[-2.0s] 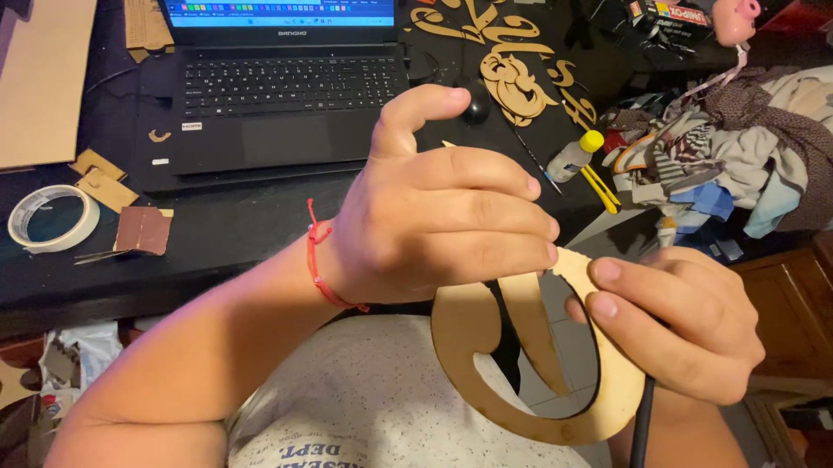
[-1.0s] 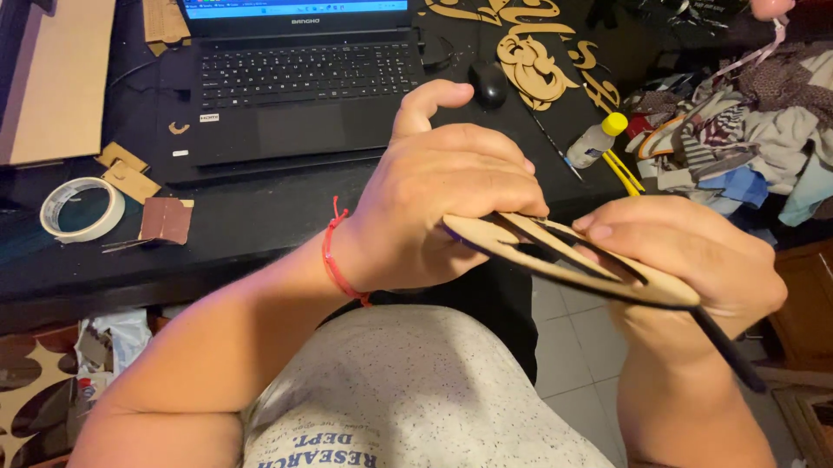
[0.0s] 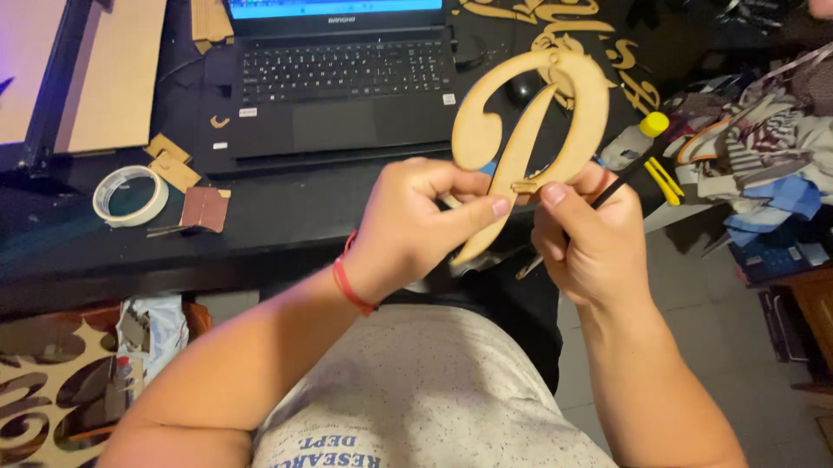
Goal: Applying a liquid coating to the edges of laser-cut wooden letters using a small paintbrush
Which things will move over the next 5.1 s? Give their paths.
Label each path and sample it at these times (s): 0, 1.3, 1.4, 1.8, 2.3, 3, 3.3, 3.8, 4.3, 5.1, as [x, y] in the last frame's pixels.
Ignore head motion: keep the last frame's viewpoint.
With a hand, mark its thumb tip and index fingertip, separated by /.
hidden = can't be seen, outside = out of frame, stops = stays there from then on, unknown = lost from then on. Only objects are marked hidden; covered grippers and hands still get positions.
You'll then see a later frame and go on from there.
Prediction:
wooden script letter P: [523, 140] [501, 200] [499, 203] [502, 141] [495, 163] [428, 227] [426, 232] [470, 264] [474, 271] [382, 212]
black-handled flat paintbrush: [592, 208] [585, 193] [583, 192] [587, 209] [593, 228] [520, 263] [514, 269] [542, 283] [543, 297] [561, 171]
left hand: [504, 207]/[494, 205] [441, 157]/[461, 147] [435, 152]/[457, 163] [432, 182]/[429, 172] [428, 205]/[429, 197] [430, 252]/[418, 252] [432, 253]/[393, 257] [444, 248]/[450, 254] [449, 256]/[446, 270] [388, 226]/[353, 221]
right hand: [547, 186]/[536, 186] [541, 203]/[521, 200] [545, 201]/[520, 203] [565, 191]/[546, 216] [537, 215]/[534, 209] [463, 250]/[471, 252] [460, 252]/[465, 252] [494, 264]/[495, 250] [494, 272]/[497, 259] [556, 188]/[544, 174]

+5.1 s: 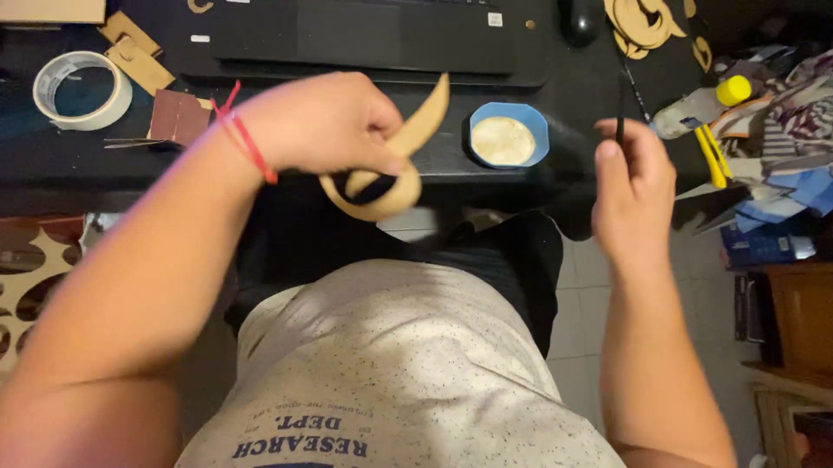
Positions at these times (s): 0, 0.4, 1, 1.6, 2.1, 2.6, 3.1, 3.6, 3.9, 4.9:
wooden script letter P: [394, 151] [372, 142] [381, 127] [364, 127] stops
black-handled flat paintbrush: [620, 130] [585, 115] [581, 107] [598, 104] [649, 124] [685, 259] [699, 302] [665, 316] [669, 295] [705, 272]
small blue plastic cup: [508, 135] [508, 135] [508, 135] [527, 168] [553, 184] [570, 200] [582, 229] [569, 235] [562, 239] [556, 242]
left hand: [402, 169]/[360, 158] [381, 158]/[369, 146] [381, 117]/[388, 120] [512, 176]/[511, 85] [538, 224]/[542, 121] [561, 234]/[572, 140] [552, 271]/[583, 175] [540, 277]/[562, 184] [540, 274]/[559, 187] [531, 287]/[563, 193]
right hand: [609, 150]/[597, 130] [596, 129]/[582, 109] [550, 128]/[567, 123] [563, 132]/[591, 138] [604, 157]/[632, 165] [722, 293]/[694, 266] [659, 270]/[645, 259] [626, 292]/[612, 281] [619, 264]/[603, 257] [656, 248]/[653, 243]

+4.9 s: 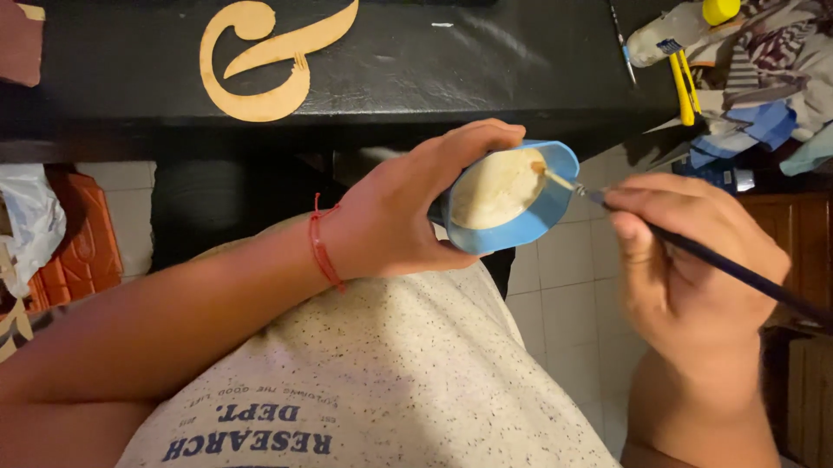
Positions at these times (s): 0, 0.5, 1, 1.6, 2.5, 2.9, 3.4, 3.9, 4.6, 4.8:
black-handled flat paintbrush: [677, 241] [641, 198] [614, 201] [592, 327] [581, 325] [612, 336] [646, 257] [638, 331] [627, 270] [619, 267]
small blue plastic cup: [510, 198] [510, 204] [519, 201] [512, 203] [511, 211] [512, 226] [523, 226] [517, 213] [518, 222] [517, 220]
left hand: [481, 253]/[517, 142] [488, 257]/[512, 150] [496, 258]/[517, 146] [487, 240]/[513, 155] [492, 229]/[517, 164] [500, 242]/[521, 185] [506, 228]/[531, 177] [521, 237]/[510, 162] [511, 243]/[515, 166] [508, 254]/[513, 163]
right hand: [624, 211]/[619, 204] [615, 185]/[602, 199] [642, 185]/[614, 196] [556, 288]/[550, 273] [551, 286]/[551, 270] [590, 312]/[571, 304] [653, 256]/[636, 245] [622, 332]/[609, 320] [619, 260]/[616, 251] [609, 255]/[601, 250]

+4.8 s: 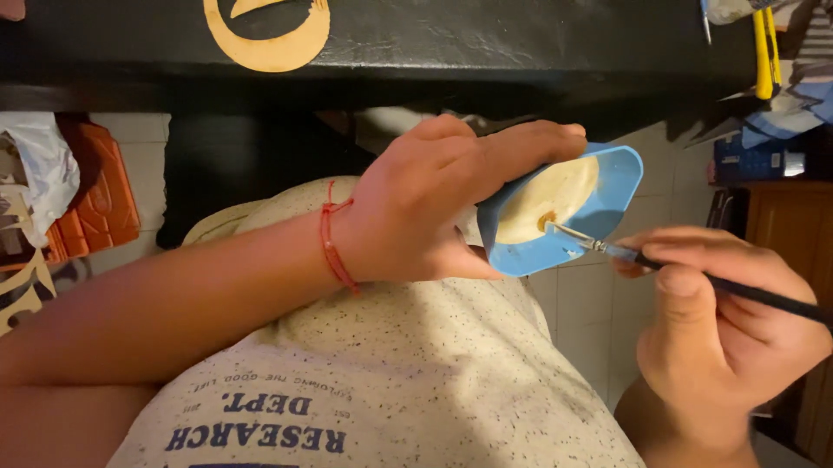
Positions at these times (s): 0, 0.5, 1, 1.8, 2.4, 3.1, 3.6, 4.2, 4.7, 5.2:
black-handled flat paintbrush: [683, 273] [661, 228] [708, 280] [715, 260] [723, 231] [776, 263] [797, 238] [830, 201] [780, 250] [800, 215]
small blue plastic cup: [562, 208] [569, 201] [572, 200] [567, 203] [573, 113] outside [622, 10] stops
left hand: [547, 247]/[568, 141] [550, 225]/[568, 142] [561, 228]/[578, 136] [553, 238]/[568, 142] [556, 189]/[563, 42] [659, 38]/outside outside outside outside outside
right hand: [674, 258]/[660, 250] [682, 223]/[645, 223] [704, 270]/[686, 251] [755, 267]/[738, 260] [769, 248]/[738, 233] [791, 263]/[757, 251] unknown

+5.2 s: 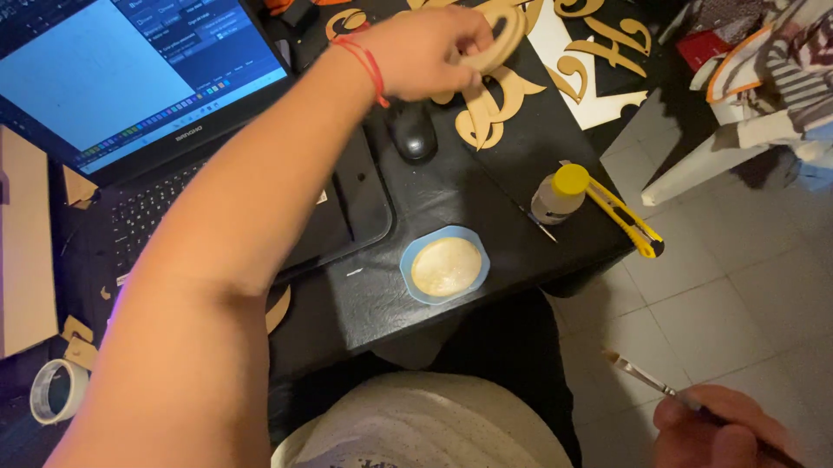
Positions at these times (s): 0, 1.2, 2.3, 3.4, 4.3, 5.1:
black-handled flat paintbrush: [703, 411] [627, 453] outside outside outside outside
wooden script letter E: [492, 39] [378, 269] outside outside outside outside
left hand: [469, 81]/[481, 58] [351, 184]/[380, 226] outside outside outside outside
right hand: [735, 433]/[702, 402] outside/[607, 457] outside outside outside outside

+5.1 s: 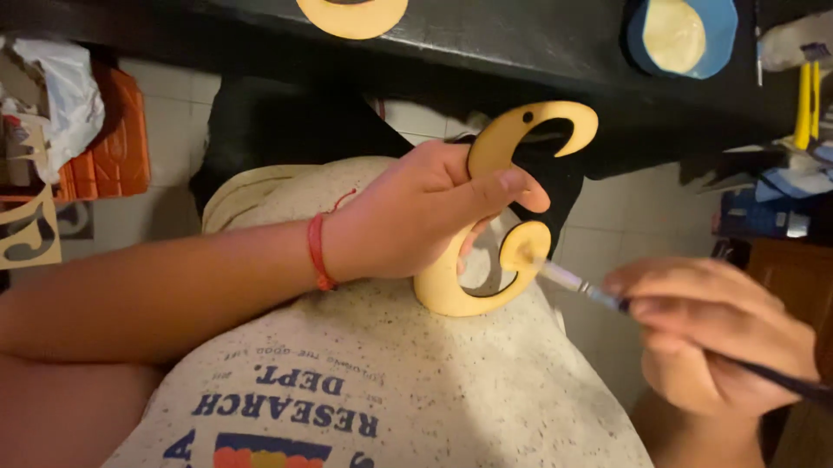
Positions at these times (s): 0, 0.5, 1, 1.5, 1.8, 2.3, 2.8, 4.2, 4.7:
black-handled flat paintbrush: [664, 325] [674, 310] [662, 328] [670, 334] [668, 350] [675, 312] [654, 327] [646, 341] [647, 338]
left hand: [521, 167]/[544, 211] [529, 175]/[519, 231] [534, 176]/[550, 219] [532, 174]/[547, 223] [531, 177]/[545, 224] [532, 183]/[547, 231] [533, 184]/[548, 230] [529, 189]/[552, 224] [534, 190]/[552, 231]
right hand: [646, 326]/[633, 302] [662, 323]/[660, 304] [656, 336]/[648, 322] [668, 346]/[664, 318] [665, 346]/[658, 324] [673, 326]/[671, 318] [647, 328]/[644, 317] [629, 333]/[628, 321] [636, 341]/[635, 330]

